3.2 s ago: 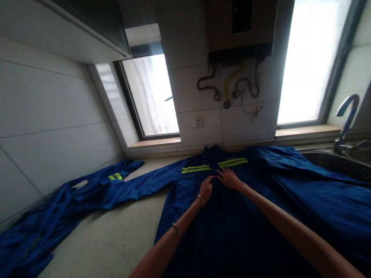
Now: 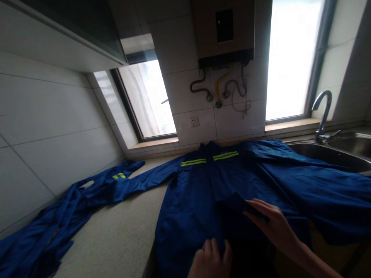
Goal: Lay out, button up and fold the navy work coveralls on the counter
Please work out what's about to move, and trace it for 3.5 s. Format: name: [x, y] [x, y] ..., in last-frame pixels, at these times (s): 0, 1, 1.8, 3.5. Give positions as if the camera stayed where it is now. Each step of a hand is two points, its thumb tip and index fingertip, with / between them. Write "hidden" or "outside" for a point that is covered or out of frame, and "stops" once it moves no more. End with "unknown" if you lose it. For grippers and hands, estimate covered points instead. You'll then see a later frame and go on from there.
navy work jacket with reflective chest stripes: [220, 202] [221, 192] [221, 195] [220, 201]
left hand: [217, 253]/[226, 238] [219, 215]/[223, 208] [218, 234]/[219, 237] [170, 174]/[169, 172]
right hand: [247, 214]/[242, 204] [236, 228]/[224, 217] [233, 234]/[228, 236] unknown

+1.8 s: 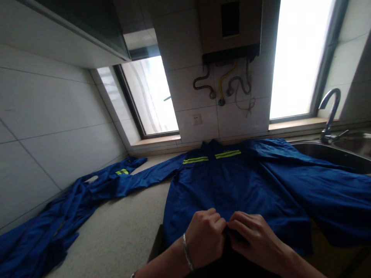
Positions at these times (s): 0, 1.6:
left hand: [220, 232]/[221, 235] [172, 171]/[170, 169]

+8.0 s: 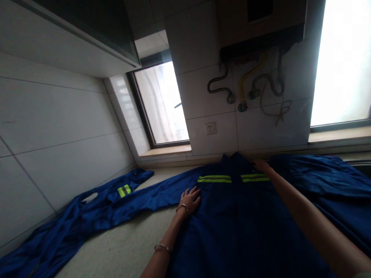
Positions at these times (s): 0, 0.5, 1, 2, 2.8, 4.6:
navy work jacket with reflective chest stripes: hidden [243, 224] [243, 232] [244, 236] stops

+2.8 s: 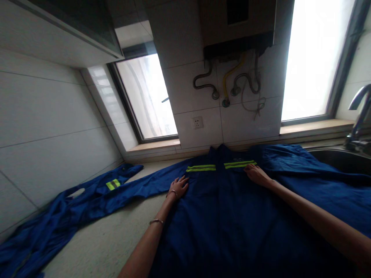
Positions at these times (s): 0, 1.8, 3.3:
left hand: [188, 184]/[189, 178] [194, 176]/[197, 176] [196, 178]/[197, 178]

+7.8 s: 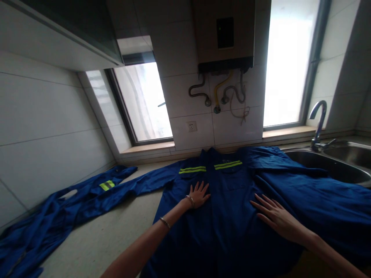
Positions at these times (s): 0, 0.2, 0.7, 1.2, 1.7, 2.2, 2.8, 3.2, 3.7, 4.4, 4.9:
navy work jacket with reflective chest stripes: [217, 210] [217, 210] [214, 201] [212, 201] [215, 205] stops
left hand: [210, 194]/[209, 183] [209, 195]/[208, 185] [209, 194]/[208, 184] [209, 194]/[208, 183] [202, 177]/[197, 170] [200, 167]/[202, 166] [203, 165]/[203, 168] unknown
right hand: [260, 215]/[252, 202] [254, 207]/[249, 196] [220, 156]/[218, 154] [215, 154]/[215, 151] [226, 163]/[222, 161] [221, 167]/[221, 160] [223, 161]/[222, 162] [224, 161]/[224, 163] [226, 161]/[225, 160] [229, 160]/[226, 157] [229, 161]/[227, 158]

